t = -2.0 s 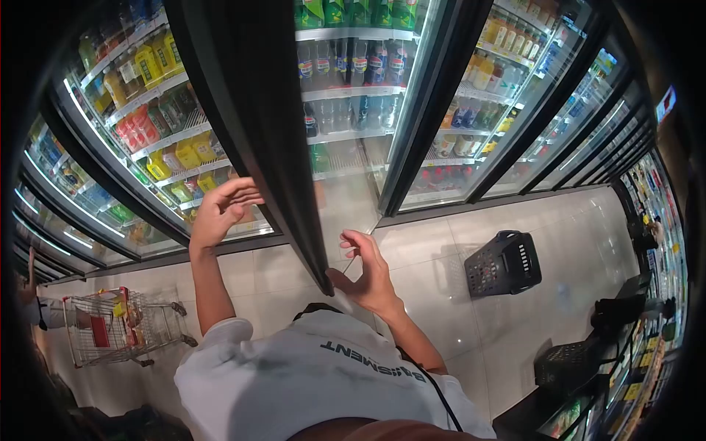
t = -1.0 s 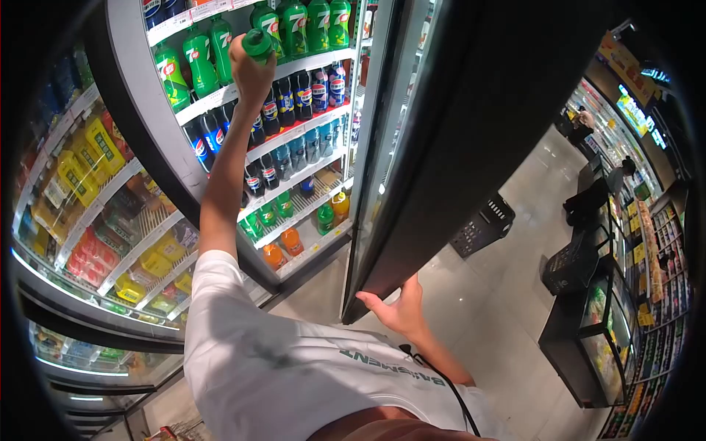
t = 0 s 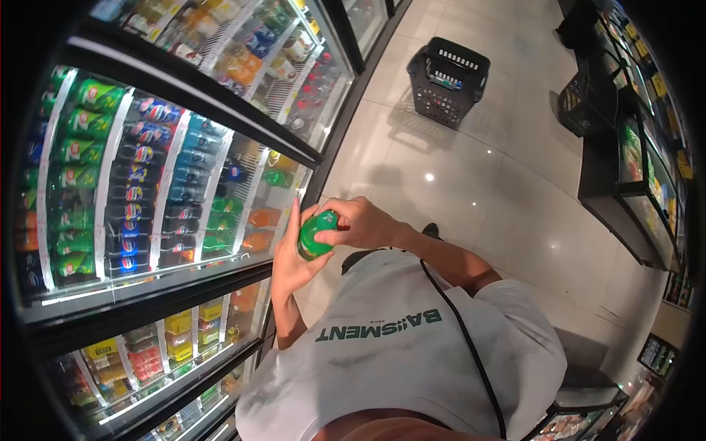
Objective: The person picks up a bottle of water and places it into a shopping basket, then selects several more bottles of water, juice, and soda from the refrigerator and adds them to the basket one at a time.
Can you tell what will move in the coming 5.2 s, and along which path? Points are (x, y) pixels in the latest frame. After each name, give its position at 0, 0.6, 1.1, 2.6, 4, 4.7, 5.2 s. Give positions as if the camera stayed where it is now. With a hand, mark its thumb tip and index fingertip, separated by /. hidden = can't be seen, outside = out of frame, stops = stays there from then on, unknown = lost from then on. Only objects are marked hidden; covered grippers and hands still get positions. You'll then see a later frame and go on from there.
green 7UP bottle: (318, 234) (466, 64) (479, 54) (414, 191) stops
black wheeled shopping basket: (447, 83) (447, 83) (447, 83) (445, 67) (439, 51) (465, 31) (474, 7)
left hand: (330, 252)/(296, 196) (446, 64)/(442, 33) (434, 47)/(431, 31) (451, 47)/(448, 50) (497, 20)/(493, 26) outside outside
right hand: (323, 238)/(324, 217) (475, 59)/(482, 61) (481, 55)/(488, 55) (469, 57)/(466, 53) (552, 45)/(553, 45) (535, 9)/(536, 10) outside

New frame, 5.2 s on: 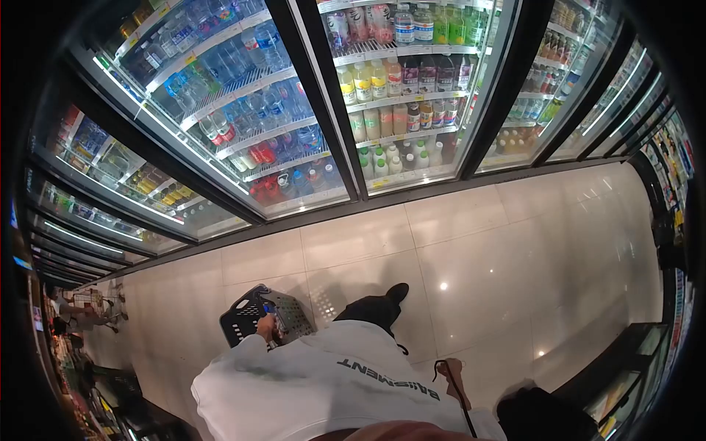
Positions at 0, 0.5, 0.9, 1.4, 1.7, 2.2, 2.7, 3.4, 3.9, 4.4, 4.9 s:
black wheeled shopping basket: (266, 318) (320, 313) (392, 305) (433, 283) (440, 278) (485, 249) (537, 220) (566, 223) (573, 223) (578, 219) (572, 225)
left hand: (275, 315)/(278, 319) (336, 314)/(341, 315) (415, 320)/(408, 320) (442, 283)/(440, 285) (454, 269)/(452, 270) (507, 241)/(499, 250) (557, 220)/(557, 226) (593, 239)/(588, 245) (595, 248)/(591, 251) (587, 268)/(580, 273) (578, 269)/(577, 267)
right hand: (443, 359)/(443, 359) (507, 283)/(504, 284) (541, 277)/(541, 278) (559, 269)/(557, 271) (568, 251)/(570, 249) (560, 175)/(558, 176) (591, 202)/(593, 203) (613, 216)/(612, 217) (604, 209)/(602, 209) (597, 236)/(595, 235) (599, 239)/(596, 241)

